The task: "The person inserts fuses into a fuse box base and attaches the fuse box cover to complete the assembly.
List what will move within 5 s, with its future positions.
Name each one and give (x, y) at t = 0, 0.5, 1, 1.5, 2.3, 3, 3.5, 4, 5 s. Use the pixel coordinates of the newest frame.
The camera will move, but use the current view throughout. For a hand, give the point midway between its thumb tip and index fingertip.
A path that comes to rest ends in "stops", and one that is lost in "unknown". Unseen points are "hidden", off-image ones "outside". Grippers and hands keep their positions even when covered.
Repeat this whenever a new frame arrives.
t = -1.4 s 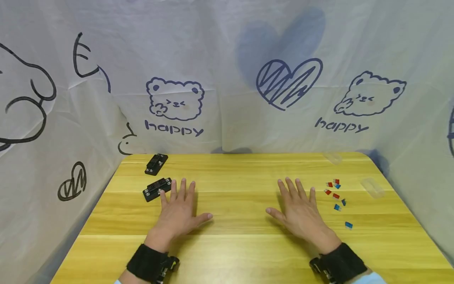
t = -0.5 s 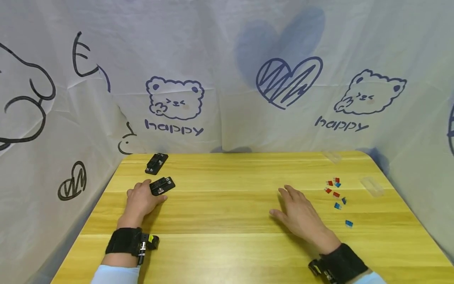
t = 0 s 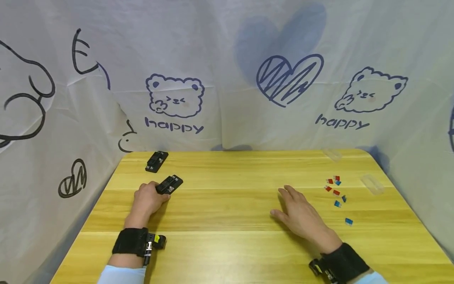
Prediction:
black fuse box base: (168, 185) (195, 193) (219, 201) (236, 207) (251, 212) stops
gray blade fuse: (344, 198) (344, 198) (344, 198) (344, 198) (344, 198) (344, 198) hidden hidden (306, 186)
left hand: (166, 187) (190, 193) (212, 199) (228, 205) (240, 209) stops
right hand: (272, 197) (271, 197) (272, 198) (270, 201) (260, 208) (289, 198) (334, 189) (337, 198) (302, 183)

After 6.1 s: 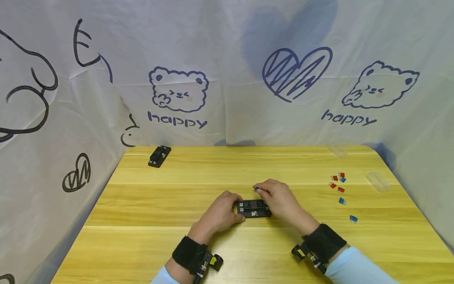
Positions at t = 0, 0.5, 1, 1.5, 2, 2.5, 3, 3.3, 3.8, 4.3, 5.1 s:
gray blade fuse: (257, 190) (249, 197) (247, 200) stops
right hand: (252, 185) (248, 194) (245, 196) stops

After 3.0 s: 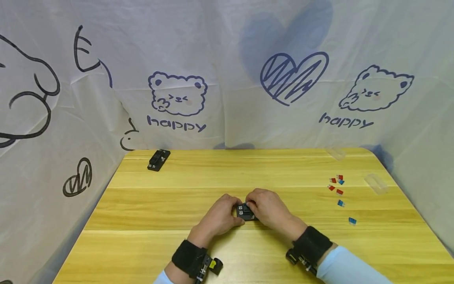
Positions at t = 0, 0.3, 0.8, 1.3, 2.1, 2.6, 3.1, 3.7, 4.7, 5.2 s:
right hand: (244, 200) (244, 200) (244, 200) (245, 200) (245, 200) (259, 198) (308, 193) (332, 200) (309, 199) (274, 196)

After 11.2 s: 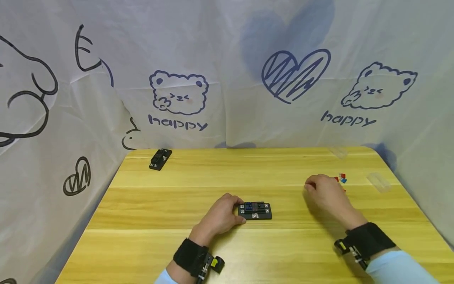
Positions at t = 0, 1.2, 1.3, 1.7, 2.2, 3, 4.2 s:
red blade fuse: hidden (332, 185) (332, 185) (331, 184) (309, 181) (265, 195) (259, 202)
right hand: (300, 183) (326, 187) (326, 187) (326, 185) (304, 181) (261, 194) (256, 198)

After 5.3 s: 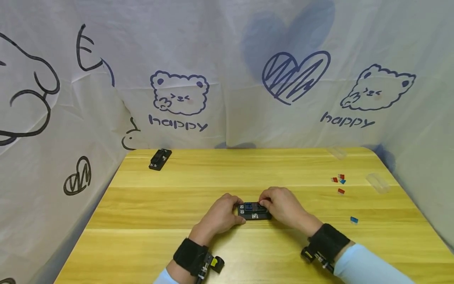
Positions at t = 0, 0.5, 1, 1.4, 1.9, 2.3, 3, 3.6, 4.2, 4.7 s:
right hand: (257, 199) (257, 199) (257, 200) (257, 200) (257, 200) (261, 199) (318, 183) (333, 188) stops

